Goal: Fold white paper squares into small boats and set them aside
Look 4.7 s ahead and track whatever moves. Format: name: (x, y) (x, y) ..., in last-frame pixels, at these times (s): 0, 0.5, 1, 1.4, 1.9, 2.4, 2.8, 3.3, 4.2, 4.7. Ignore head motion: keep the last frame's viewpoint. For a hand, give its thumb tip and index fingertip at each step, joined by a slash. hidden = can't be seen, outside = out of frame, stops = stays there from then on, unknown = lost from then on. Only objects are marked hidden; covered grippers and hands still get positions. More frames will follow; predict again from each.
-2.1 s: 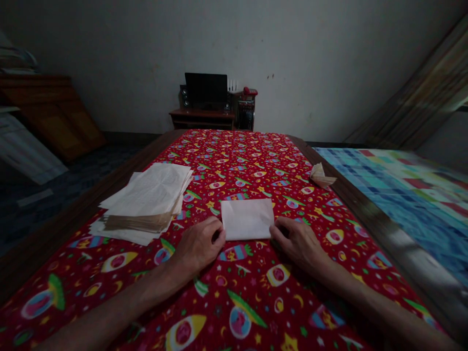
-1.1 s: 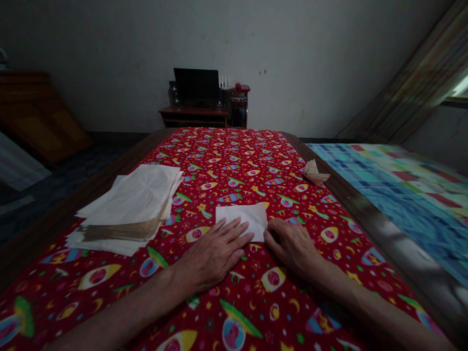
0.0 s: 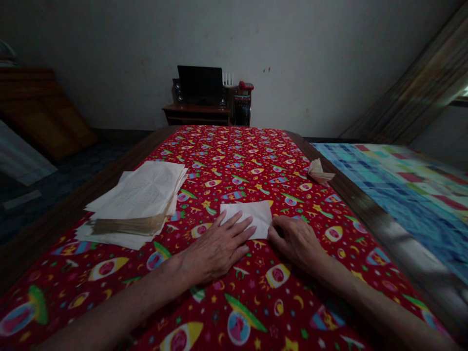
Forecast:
left hand: (248, 249)/(258, 231) (247, 250)/(256, 234) (236, 256)/(244, 230) (249, 266)/(256, 239) (226, 260)/(234, 237) (246, 235)/(249, 211) (234, 226)/(237, 206) (227, 212)/(235, 207) (233, 212)/(226, 210) (251, 271)/(260, 230)
right hand: (271, 227)/(276, 236) (256, 269)/(245, 238) (265, 262)/(255, 239) (268, 252)/(257, 237) (270, 245)/(264, 235) (261, 239)/(253, 216) (259, 229)/(255, 213) (259, 242)/(244, 235) (264, 214)/(269, 227) (264, 222)/(274, 236)

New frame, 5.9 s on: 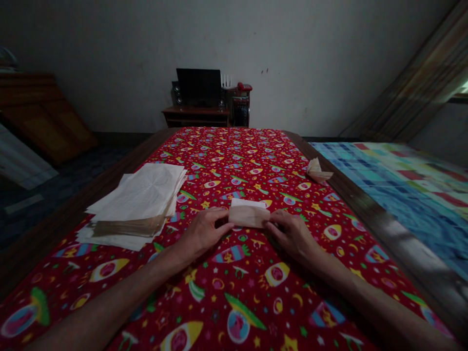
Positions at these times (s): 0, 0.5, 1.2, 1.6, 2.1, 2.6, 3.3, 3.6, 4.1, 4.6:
left hand: (232, 224)/(235, 221) (232, 215)/(232, 191) (247, 231)/(257, 219) (250, 238)/(260, 224) (248, 237)/(257, 220) (249, 230)/(249, 210) (249, 242)/(254, 221) (239, 226)/(243, 211) (232, 229)/(238, 217) (229, 227)/(239, 217)
right hand: (266, 224)/(266, 232) (264, 216)/(270, 226) (264, 217)/(271, 226) (266, 216)/(269, 220) (257, 249)/(253, 218) (253, 245)/(250, 217) (255, 252)/(252, 222) (262, 237)/(256, 223) (264, 223)/(267, 219) (261, 222)/(268, 219)

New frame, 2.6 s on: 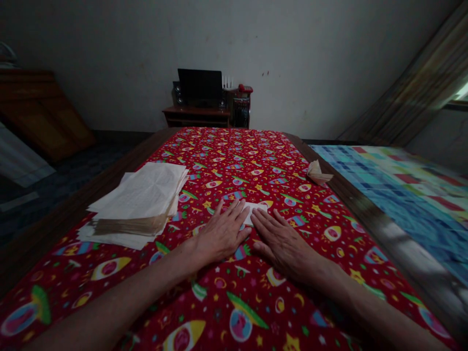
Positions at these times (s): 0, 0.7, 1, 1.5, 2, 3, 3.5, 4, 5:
white paper sheet: (250, 214) (250, 211) (250, 214) (250, 213) (250, 213) (249, 213) (247, 232) (246, 226) (247, 227)
left hand: (250, 230)/(250, 211) (251, 242)/(256, 222) (240, 226)/(244, 211) (234, 229)/(239, 217) (230, 227)/(241, 217) (231, 221)/(245, 204) (237, 256)/(237, 259) (235, 241)/(229, 251) (235, 241)/(229, 246)
right hand: (254, 245)/(251, 217) (257, 252)/(253, 223) (263, 238)/(257, 223) (265, 223)/(268, 219) (262, 223)/(268, 219) (269, 218)/(270, 222) (259, 255)/(258, 259) (259, 246)/(261, 250) (259, 245)/(261, 248)

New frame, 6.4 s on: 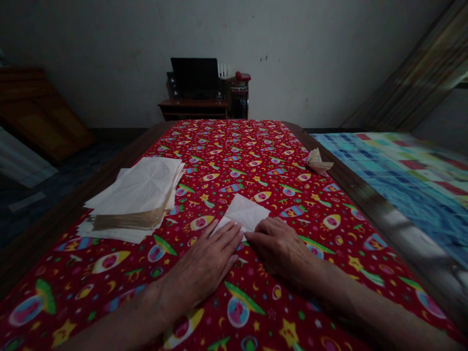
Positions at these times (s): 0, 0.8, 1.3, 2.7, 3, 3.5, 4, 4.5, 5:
white paper sheet: (244, 217) (243, 219) (243, 219) (253, 221) (251, 220) (250, 223) (247, 219) stops
left hand: (237, 255)/(247, 236) (224, 259)/(240, 244) (219, 255)/(227, 251) (232, 237)/(245, 230) (231, 238)/(244, 232) (230, 240)/(246, 233) (234, 239)/(247, 234) (235, 244)/(249, 238) (237, 247)/(250, 241)
right hand: (257, 244)/(246, 240) (265, 246)/(260, 245) (262, 244)/(262, 248) (274, 229)/(269, 220) (269, 243)/(259, 237) (264, 254)/(257, 254) (255, 225)/(261, 233) (254, 224)/(260, 227) (254, 223)/(260, 227)

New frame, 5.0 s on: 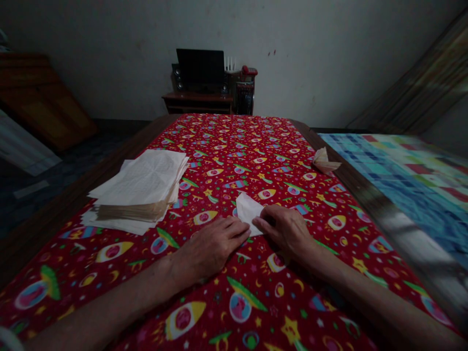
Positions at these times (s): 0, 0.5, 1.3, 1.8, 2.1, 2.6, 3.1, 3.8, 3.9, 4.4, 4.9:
left hand: (240, 243)/(253, 238) (244, 246)/(253, 240) (236, 249)/(252, 241) (237, 234)/(250, 236) (244, 231)/(251, 232) (245, 216)/(255, 197) (245, 212)/(257, 199) (247, 210)/(251, 203) (246, 207)/(248, 206) (240, 206)/(243, 208) (239, 205)/(240, 210)
right hand: (258, 220)/(264, 225) (258, 250)/(247, 238) (282, 259)/(270, 245) (274, 251)/(258, 238) (270, 240)/(267, 244) (270, 228)/(273, 215) (270, 227)/(277, 224) (271, 225)/(275, 225) (273, 225)/(276, 230) (274, 224)/(271, 210) (274, 230)/(272, 233)

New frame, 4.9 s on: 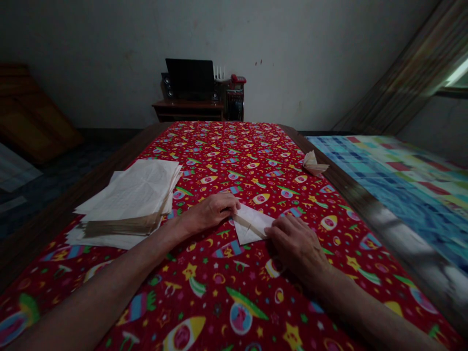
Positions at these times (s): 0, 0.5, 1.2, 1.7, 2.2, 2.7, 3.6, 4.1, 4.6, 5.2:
white paper sheet: (252, 223) (253, 223) (251, 222) (254, 224) (252, 222) (253, 220) (249, 217) stops
left hand: (235, 212)/(236, 216) (237, 233)/(254, 229) (246, 253)/(258, 231) (230, 221)/(235, 216) (240, 217)/(239, 202) (239, 214)/(232, 216) (232, 224)/(233, 226) (229, 214)/(227, 221) (230, 213)/(223, 220) (229, 213)/(224, 214)
right hand: (270, 235)/(268, 238) (272, 244)/(264, 238) (269, 265)/(261, 234) (283, 253)/(274, 238) (269, 231)/(273, 222) (271, 231)/(272, 218) (271, 230)/(268, 231) (269, 218)/(272, 226) (272, 218)/(275, 227) (272, 222)/(278, 231)

